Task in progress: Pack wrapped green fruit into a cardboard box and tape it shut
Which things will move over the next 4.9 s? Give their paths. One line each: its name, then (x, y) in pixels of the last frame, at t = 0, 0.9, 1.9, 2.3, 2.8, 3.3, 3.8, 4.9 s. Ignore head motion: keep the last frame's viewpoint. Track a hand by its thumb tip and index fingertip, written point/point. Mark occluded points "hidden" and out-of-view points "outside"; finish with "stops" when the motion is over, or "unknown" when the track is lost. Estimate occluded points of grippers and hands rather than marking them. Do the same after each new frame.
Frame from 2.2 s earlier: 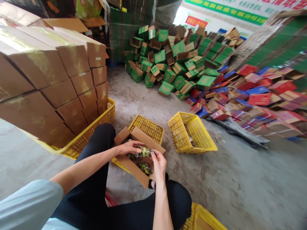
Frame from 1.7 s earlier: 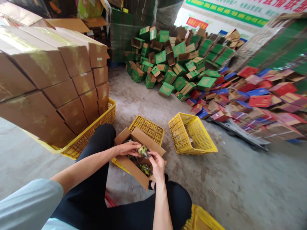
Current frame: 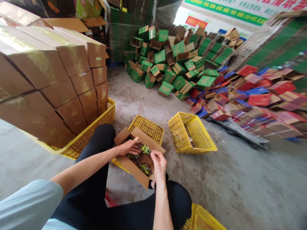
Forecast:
wrapped green fruit: (145, 149) (145, 152) (135, 144) hidden hidden hidden hidden hidden
wrapped green fruit: (145, 169) (145, 169) (144, 169) (146, 161) (145, 157) (146, 152) (148, 151) (145, 151)
left hand: (140, 138)/(143, 144) (142, 150)/(143, 148) (133, 137)/(135, 138) (141, 144)/(142, 143) (142, 152)/(143, 150) (141, 146)/(142, 145) (141, 150)/(144, 144) (142, 153)/(145, 146)
right hand: (151, 153)/(151, 152) (153, 152)/(152, 149) (145, 163)/(146, 156) (150, 158)/(150, 154) (152, 154)/(152, 150) stops

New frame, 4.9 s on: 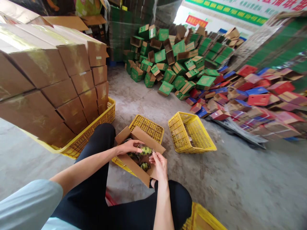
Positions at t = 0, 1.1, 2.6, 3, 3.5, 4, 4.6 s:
wrapped green fruit: (146, 151) (137, 148) hidden hidden hidden hidden hidden
wrapped green fruit: (145, 167) (142, 166) (144, 150) (145, 152) (145, 153) (146, 152) (143, 150)
left hand: (142, 152)/(145, 145) (135, 143)/(137, 140) (143, 150)/(146, 149) (143, 154)/(147, 148) (143, 155)/(147, 149) (143, 149)/(144, 151) (142, 143)/(143, 141)
right hand: (153, 152)/(151, 154) (148, 165)/(144, 161) unknown

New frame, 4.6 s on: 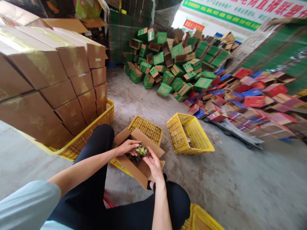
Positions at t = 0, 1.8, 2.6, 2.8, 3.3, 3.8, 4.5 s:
left hand: (141, 144)/(142, 142) (132, 145)/(137, 142) (133, 148)/(134, 150) (135, 151)/(138, 151) (140, 156)/(145, 156) (127, 153)/(129, 153) (132, 153)/(134, 152)
right hand: (145, 157)/(147, 146) (140, 161)/(138, 163) (142, 171)/(141, 170) (143, 166)/(141, 167) (149, 162)/(147, 157) (144, 160)/(143, 160) (149, 154)/(146, 152)

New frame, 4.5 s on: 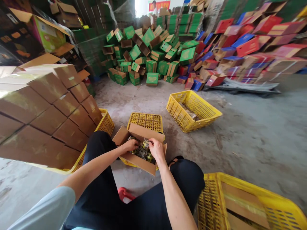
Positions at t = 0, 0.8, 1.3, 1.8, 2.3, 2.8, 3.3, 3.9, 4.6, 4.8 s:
left hand: (137, 148)/(139, 146) (133, 154)/(135, 148) (131, 153)/(137, 154) (130, 143)/(132, 142) (138, 140)/(140, 140) (131, 149)/(134, 144) (130, 148)/(130, 147) (133, 150)/(135, 144) unknown
right hand: (150, 142)/(147, 140) (148, 149)/(143, 144) (144, 149)/(141, 145) (144, 150)/(142, 144) (139, 147)/(140, 139) (143, 146)/(144, 141) (143, 147)/(144, 141) (142, 152)/(144, 145) (147, 148)/(146, 143) (147, 146)/(146, 141)

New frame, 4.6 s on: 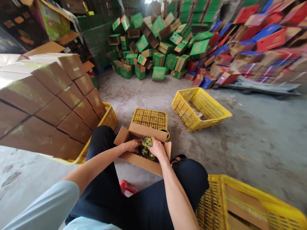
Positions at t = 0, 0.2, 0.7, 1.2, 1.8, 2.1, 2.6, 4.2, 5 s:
wrapped green fruit: (148, 142) (149, 141) (149, 140) (156, 138) (159, 136) (160, 135) (158, 137) (160, 138) (157, 138)
right hand: (151, 146)/(150, 141) (151, 144)/(150, 139) (149, 144)/(148, 138) (153, 142)/(155, 138) (155, 140)/(157, 136) (156, 138)/(157, 136) (155, 141)/(156, 138) stops

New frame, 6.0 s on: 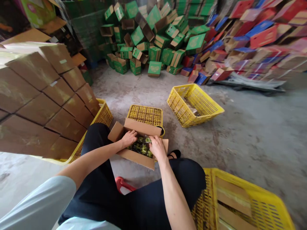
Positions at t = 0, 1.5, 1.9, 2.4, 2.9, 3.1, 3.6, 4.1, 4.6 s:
left hand: (135, 139)/(134, 141) (137, 151)/(145, 142) (129, 147)/(137, 135) (128, 147)/(137, 134) (125, 139)/(132, 134) (125, 138)/(132, 133) (128, 145)/(130, 137) unknown
right hand: (151, 143)/(148, 138) (142, 148)/(144, 141) (145, 148)/(143, 141) (145, 148)/(140, 145) (139, 150)/(137, 139) (140, 150)/(137, 138) (139, 148)/(140, 142) (142, 147)/(141, 141) (144, 147)/(142, 143)

